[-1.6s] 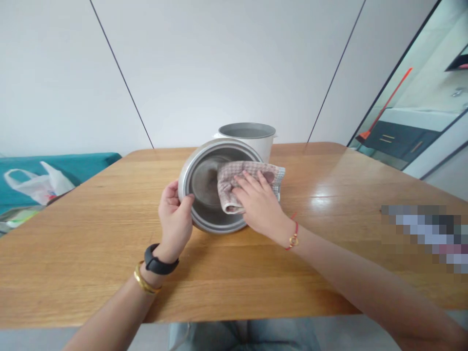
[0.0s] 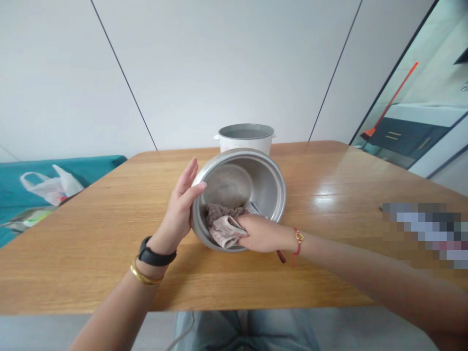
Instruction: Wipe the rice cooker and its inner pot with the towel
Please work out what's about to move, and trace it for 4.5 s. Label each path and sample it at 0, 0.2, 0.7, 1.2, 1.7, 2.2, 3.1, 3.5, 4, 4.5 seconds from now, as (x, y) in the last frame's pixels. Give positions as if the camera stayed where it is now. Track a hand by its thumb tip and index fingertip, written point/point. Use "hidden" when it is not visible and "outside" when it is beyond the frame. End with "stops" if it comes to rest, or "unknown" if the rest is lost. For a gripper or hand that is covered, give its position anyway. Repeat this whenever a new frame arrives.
metal inner pot: (238, 198) (247, 199) (250, 163) (259, 175) (251, 187) (249, 188) (244, 172) (224, 171) stops
pink checked towel: (227, 224) (225, 217) (252, 146) (249, 164) (274, 187) (316, 169) (282, 141) (285, 139) (248, 165) hidden
left hand: (207, 182)/(201, 163) (223, 192)/(211, 165) (220, 188)/(215, 176) (229, 197)/(230, 178) (214, 196)/(214, 178) (215, 195)/(210, 178) (226, 182)/(218, 190) (166, 167)/(189, 164) unknown
right hand: (226, 246)/(224, 240) (210, 215)/(204, 218) (241, 161)/(236, 142) (231, 180)/(218, 169) (284, 197)/(272, 190) (299, 172)/(294, 166) (267, 169)/(260, 152) (281, 131)/(259, 135) (222, 212)/(222, 176) unknown

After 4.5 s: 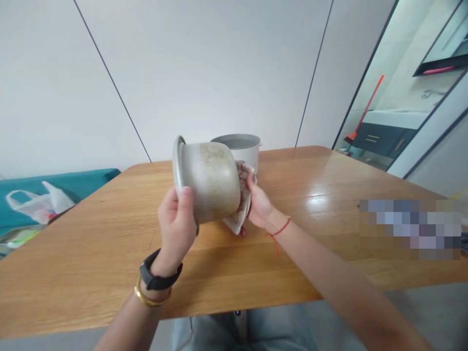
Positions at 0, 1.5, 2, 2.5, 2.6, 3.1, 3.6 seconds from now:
metal inner pot: (207, 181) (301, 162) (296, 161) stops
white rice cooker: (242, 150) (242, 150) (236, 154) (208, 162) (198, 163) (201, 175) (219, 170)
pink checked towel: hidden (254, 236) (254, 236) (243, 219) (269, 201) (236, 201) hidden
left hand: (193, 188)/(197, 198) (226, 174)/(215, 163) (225, 140)/(222, 141) (185, 161)/(181, 160) (179, 170)/(177, 158) (199, 177)/(202, 147) (204, 160)/(201, 142)

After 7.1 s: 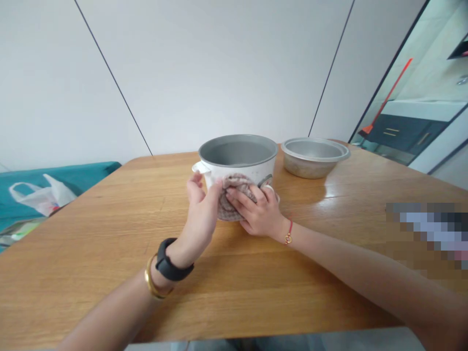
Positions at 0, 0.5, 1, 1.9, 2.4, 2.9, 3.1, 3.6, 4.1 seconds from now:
white rice cooker: (238, 172) (245, 170) (244, 162) (220, 132) (264, 178) (232, 169) (228, 171) (231, 176) (233, 168)
pink checked towel: (238, 195) (279, 193) (274, 148) hidden hidden (289, 162) (275, 167) (271, 181) (212, 190)
left hand: (221, 176)/(207, 168) (242, 187)/(234, 171) (249, 148)/(237, 151) (166, 143)/(168, 147) (195, 163)/(191, 162) (186, 144)/(189, 149) (192, 154)/(194, 154) (183, 157)/(203, 156) (194, 158)/(203, 160)
right hand: (240, 216)/(226, 196) (277, 197)/(274, 180) (252, 182)/(253, 155) unknown

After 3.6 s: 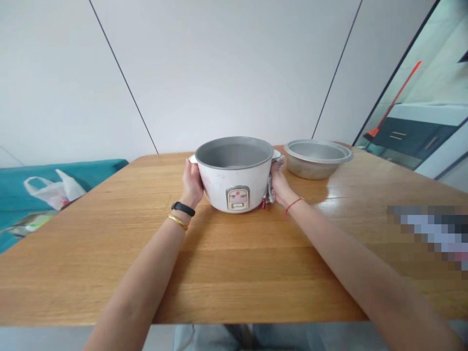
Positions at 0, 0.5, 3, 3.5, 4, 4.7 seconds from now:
metal inner pot: (317, 159) (317, 159) (242, 142) (303, 129) (326, 125) (327, 124)
white rice cooker: (235, 175) (236, 167) (242, 167) (297, 148) (320, 144) (321, 144)
pink checked towel: (273, 179) (219, 184) (318, 216) (318, 216) (318, 216) (332, 187)
left hand: (190, 155)/(208, 154) (200, 156)/(208, 159) unknown
right hand: (273, 161)/(262, 166) (218, 203)/(203, 191) (243, 174)/(245, 152) (297, 151)/(308, 144) (320, 140)/(333, 133) (340, 204)/(319, 200)

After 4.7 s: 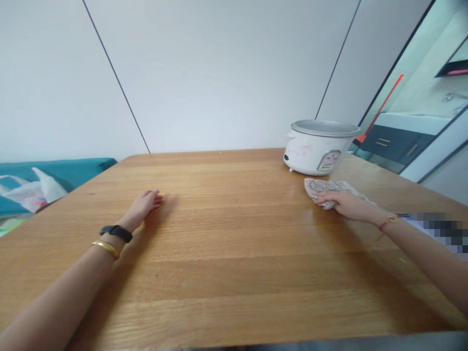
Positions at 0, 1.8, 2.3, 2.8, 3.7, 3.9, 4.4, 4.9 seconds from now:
left hand: (159, 191)/(160, 194) (170, 192)/(168, 198) (165, 192)/(165, 196) (174, 191)/(172, 196) stops
right hand: (337, 209)/(317, 205) (300, 189)/(297, 187) (298, 192)/(295, 191) (296, 193)/(292, 192) stops

